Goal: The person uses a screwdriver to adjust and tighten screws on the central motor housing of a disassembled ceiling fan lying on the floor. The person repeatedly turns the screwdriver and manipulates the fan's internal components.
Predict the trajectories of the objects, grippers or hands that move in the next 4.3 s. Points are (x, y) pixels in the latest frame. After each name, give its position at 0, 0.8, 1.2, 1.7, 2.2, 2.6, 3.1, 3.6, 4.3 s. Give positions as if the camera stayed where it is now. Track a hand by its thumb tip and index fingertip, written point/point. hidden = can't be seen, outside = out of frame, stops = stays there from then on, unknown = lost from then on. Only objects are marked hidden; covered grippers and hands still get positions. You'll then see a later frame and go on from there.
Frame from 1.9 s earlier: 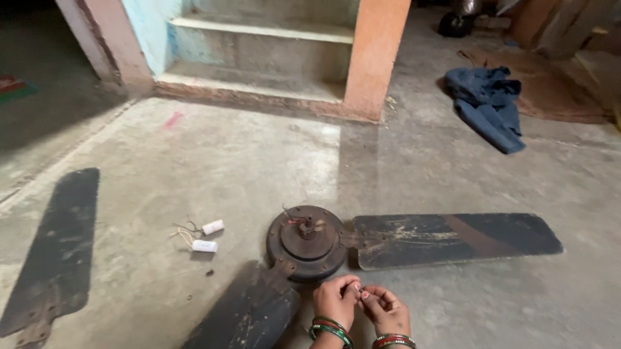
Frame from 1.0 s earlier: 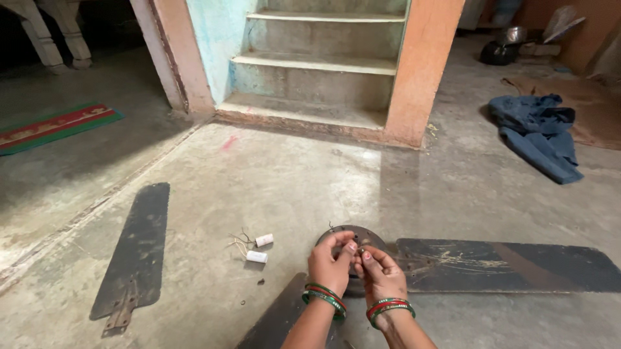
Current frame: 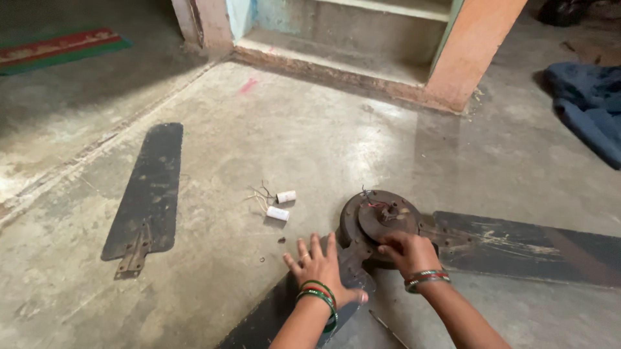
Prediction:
left hand: (362, 302)/(326, 235) (346, 329)/(320, 240) (345, 327)/(320, 240) (343, 327)/(318, 239) (342, 329)/(319, 243) stops
right hand: (382, 247)/(385, 239) (362, 248)/(373, 248) (357, 243)/(375, 249) (376, 247)/(377, 238) (373, 248)/(371, 242) (372, 250)/(373, 247) (375, 248)/(379, 250) (360, 245)/(376, 251) (380, 247)/(386, 242)

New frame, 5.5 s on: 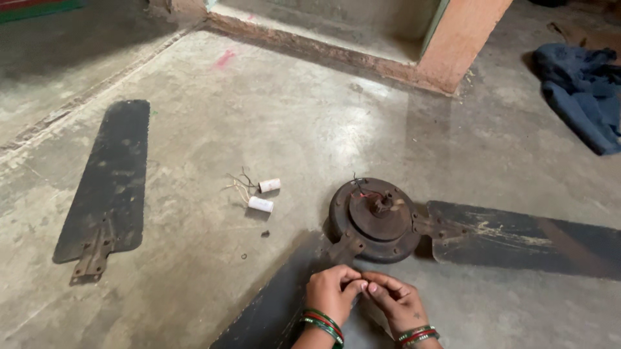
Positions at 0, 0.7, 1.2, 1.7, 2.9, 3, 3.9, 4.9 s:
small dark metal screw: (365, 284) (369, 272) (368, 246) hidden hidden hidden hidden (415, 291)
left hand: (363, 280)/(357, 278) (368, 260)/(365, 272) (361, 252)/(343, 227) (367, 289)/(325, 223) (362, 295)/(335, 226) (360, 294)/(334, 226) (360, 294)/(332, 224) (361, 307)/(336, 229)
right hand: (372, 286)/(365, 277) (373, 271)/(366, 266) (375, 247)/(374, 239) (373, 252)/(364, 240) (355, 243)/(371, 254) (355, 240)/(369, 255) (361, 254)/(360, 246) (420, 297)/(424, 293)

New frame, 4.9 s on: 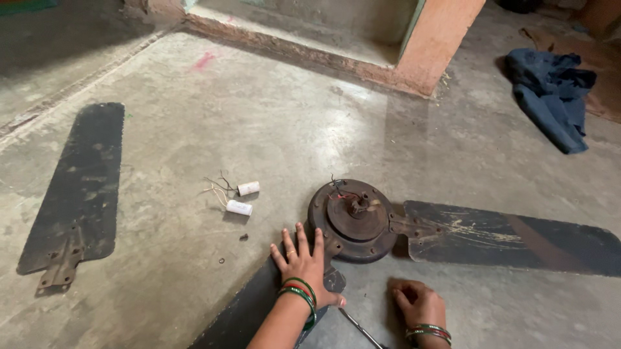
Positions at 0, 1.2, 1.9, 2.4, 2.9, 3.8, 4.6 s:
small dark metal screw: (395, 288) (356, 264) (340, 245) (341, 246) (338, 244) (339, 246) hidden
left hand: (339, 306)/(314, 229) (349, 263)/(345, 257) (322, 332)/(293, 239) (318, 336)/(297, 243) (321, 341)/(297, 247) stops
right hand: (399, 293)/(404, 289) (366, 267)/(364, 261) (346, 243)/(343, 240) (345, 248)/(344, 244) (340, 245)/(347, 244) (340, 248)/(346, 242) (355, 248)/(350, 243)

